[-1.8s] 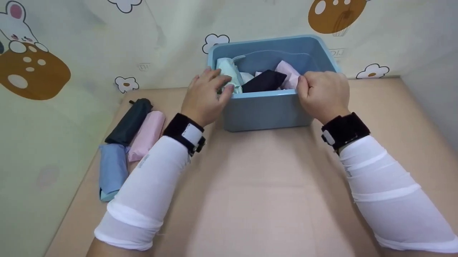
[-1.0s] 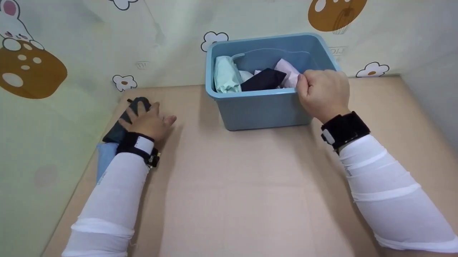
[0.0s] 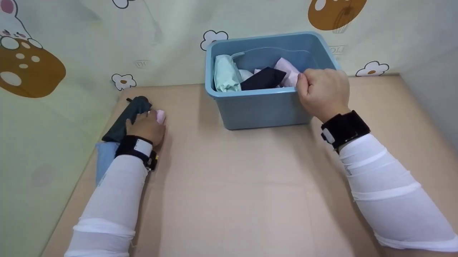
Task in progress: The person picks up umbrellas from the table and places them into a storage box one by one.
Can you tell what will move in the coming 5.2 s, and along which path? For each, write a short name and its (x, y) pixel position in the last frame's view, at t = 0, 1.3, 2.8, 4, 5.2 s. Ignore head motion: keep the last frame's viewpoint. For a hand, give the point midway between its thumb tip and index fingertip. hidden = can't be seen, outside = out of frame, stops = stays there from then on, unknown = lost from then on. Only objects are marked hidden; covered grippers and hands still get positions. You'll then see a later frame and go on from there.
pink folded umbrella: (155, 121) (147, 140) (176, 101) (245, 74) (256, 74)
left hand: (155, 119) (174, 131) (208, 96) (282, 93) (255, 81)

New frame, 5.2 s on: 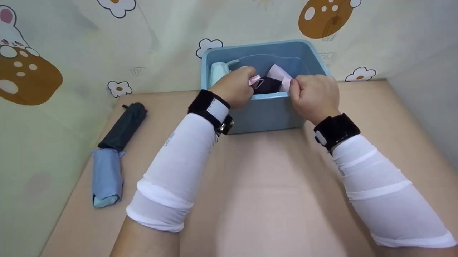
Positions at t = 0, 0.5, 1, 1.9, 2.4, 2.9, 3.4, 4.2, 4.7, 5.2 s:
pink folded umbrella: (250, 80) (242, 74) (240, 75) (246, 79) stops
light blue folded umbrella: (107, 178) (107, 178) (107, 178) (107, 178) (106, 173) (105, 169) (109, 152) (245, 65) (274, 61) (270, 64)
left hand: (249, 87) (257, 90) (261, 93) (233, 101) (128, 153) (116, 175) (114, 154) (238, 63) (266, 53) (271, 69)

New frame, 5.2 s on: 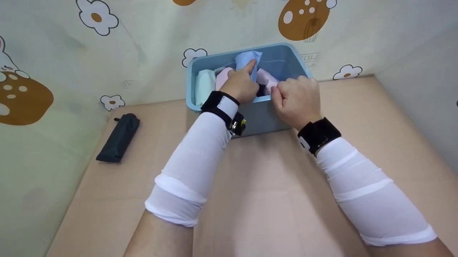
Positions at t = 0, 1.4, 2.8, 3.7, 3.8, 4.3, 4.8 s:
light blue folded umbrella: (248, 70) (260, 79) (257, 81) stops
left hand: (253, 74) (256, 94) (204, 94) (140, 131) (137, 134) (130, 139) (125, 139)

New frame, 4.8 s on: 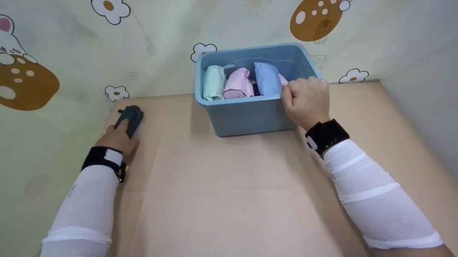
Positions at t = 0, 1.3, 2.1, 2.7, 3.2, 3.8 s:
dark green folded umbrella: (127, 125) (129, 124) (127, 123) (125, 117) (134, 91) hidden
left hand: (129, 131) (123, 131) (123, 128) (120, 121) (126, 97) unknown

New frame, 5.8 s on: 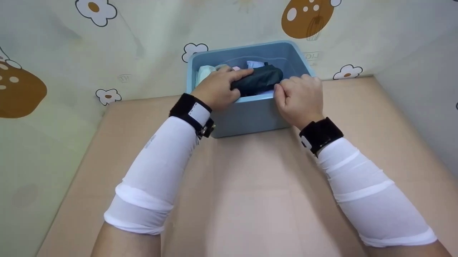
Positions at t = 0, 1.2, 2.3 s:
dark green folded umbrella: (252, 81) (259, 88) (252, 90)
left hand: (243, 82) (254, 92) unknown

